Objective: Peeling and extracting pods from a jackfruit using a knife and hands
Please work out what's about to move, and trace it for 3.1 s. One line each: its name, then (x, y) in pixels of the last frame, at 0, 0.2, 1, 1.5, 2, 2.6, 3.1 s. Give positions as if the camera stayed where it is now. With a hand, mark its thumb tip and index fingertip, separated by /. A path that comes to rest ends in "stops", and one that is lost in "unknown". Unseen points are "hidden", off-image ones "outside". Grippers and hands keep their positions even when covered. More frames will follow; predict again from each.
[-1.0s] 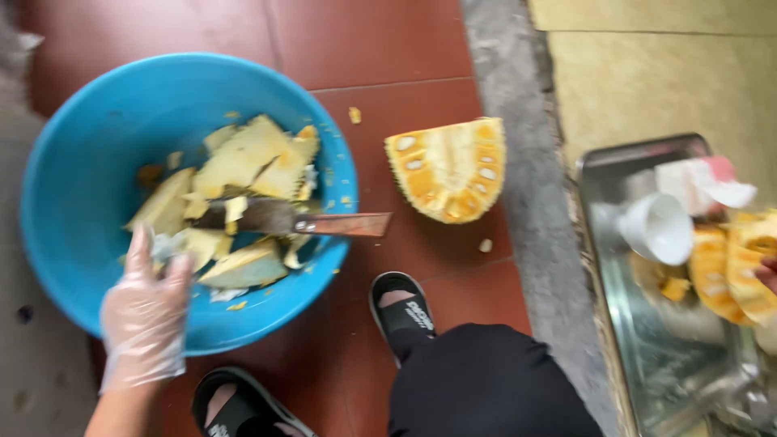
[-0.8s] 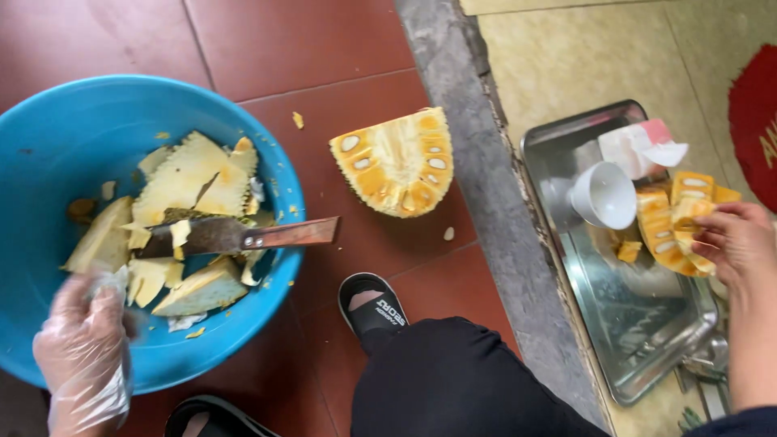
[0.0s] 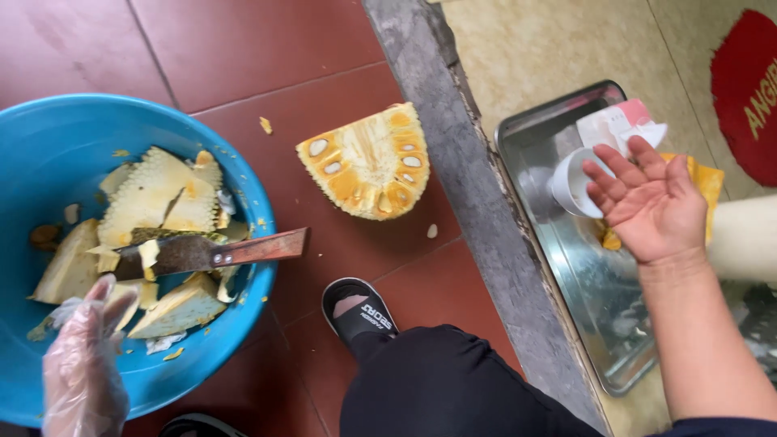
large knife with wooden handle: (206, 254) (206, 254) (206, 254) (198, 263) (270, 230) (382, 238) (296, 158)
left hand: (91, 298)/(108, 284) (77, 317)/(78, 292) (39, 340)/(9, 335) (33, 334)/outside (48, 339)/(0, 338) (65, 349)/(25, 338) (67, 350)/(34, 337)
right hand: (677, 153)/(627, 145) (587, 136)/(527, 126) (444, 114)/(456, 101) (279, 266)/(244, 242) (321, 227)/(311, 219) (417, 234)/(424, 242) (383, 163)/(349, 145)

